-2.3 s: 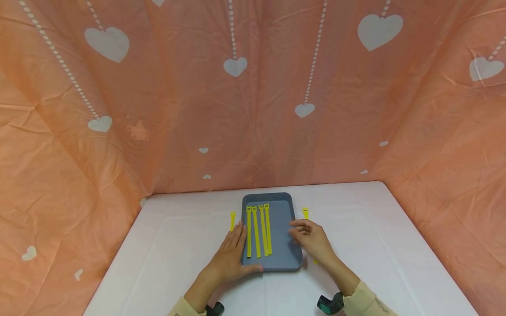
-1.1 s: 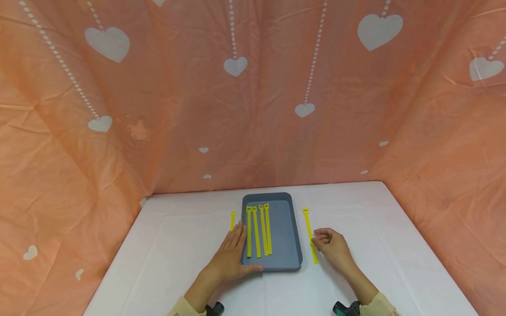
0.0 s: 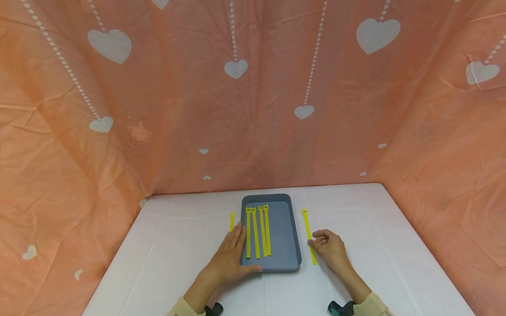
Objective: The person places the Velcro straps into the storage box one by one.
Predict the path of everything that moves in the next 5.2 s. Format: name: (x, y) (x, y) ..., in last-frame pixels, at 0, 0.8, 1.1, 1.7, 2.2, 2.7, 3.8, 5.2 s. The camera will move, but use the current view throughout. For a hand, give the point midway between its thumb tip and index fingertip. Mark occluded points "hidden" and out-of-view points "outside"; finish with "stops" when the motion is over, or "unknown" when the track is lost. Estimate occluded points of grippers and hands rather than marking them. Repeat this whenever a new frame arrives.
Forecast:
yellow Velcro strap: (309, 237) (310, 237) (309, 237) (309, 236) (309, 236) (309, 236) (312, 232) (297, 220)
right hand: (309, 241) (308, 242) (308, 242) (308, 241) (309, 241) (309, 241) (311, 237) (296, 221)

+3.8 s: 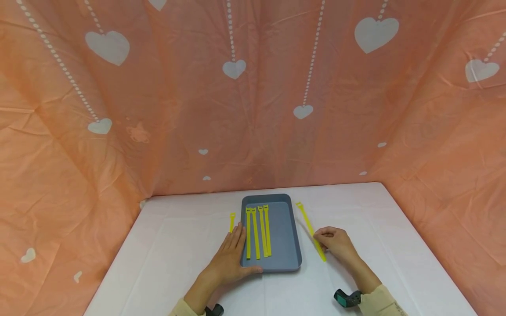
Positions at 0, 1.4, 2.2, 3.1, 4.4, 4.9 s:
yellow Velcro strap: (312, 232) (297, 220) (282, 221) (276, 223) (274, 227) (273, 228)
right hand: (311, 237) (296, 222) (281, 223) (274, 225) (273, 228) (273, 229)

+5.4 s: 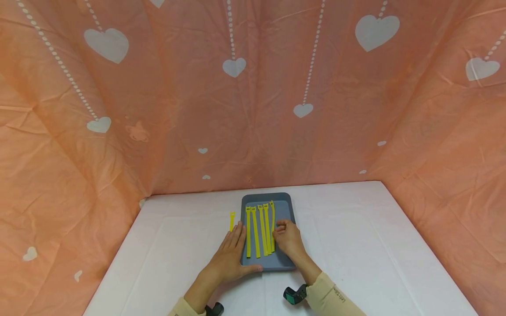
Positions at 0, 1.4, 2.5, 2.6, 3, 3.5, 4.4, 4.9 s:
yellow Velcro strap: (232, 229) (232, 229) (232, 229) (232, 229) (232, 229) (232, 229) (232, 229) (223, 240)
right hand: (272, 229) (276, 220) (287, 230) (287, 231) (286, 236) (284, 239) (280, 242) unknown

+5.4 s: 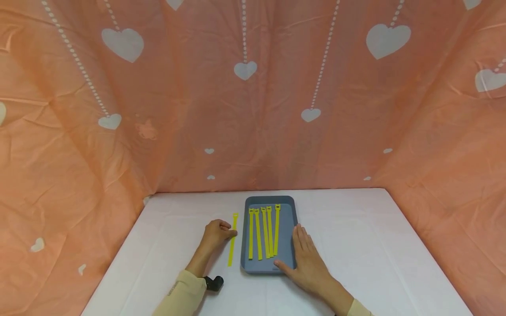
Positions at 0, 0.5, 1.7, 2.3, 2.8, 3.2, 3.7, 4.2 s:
yellow Velcro strap: (232, 240) (231, 240) (230, 237) (229, 233) (227, 218) (235, 211) (253, 213) (267, 219)
left hand: (229, 232) (229, 232) (227, 231) (225, 225) (224, 211) (232, 204) (250, 206) (263, 212)

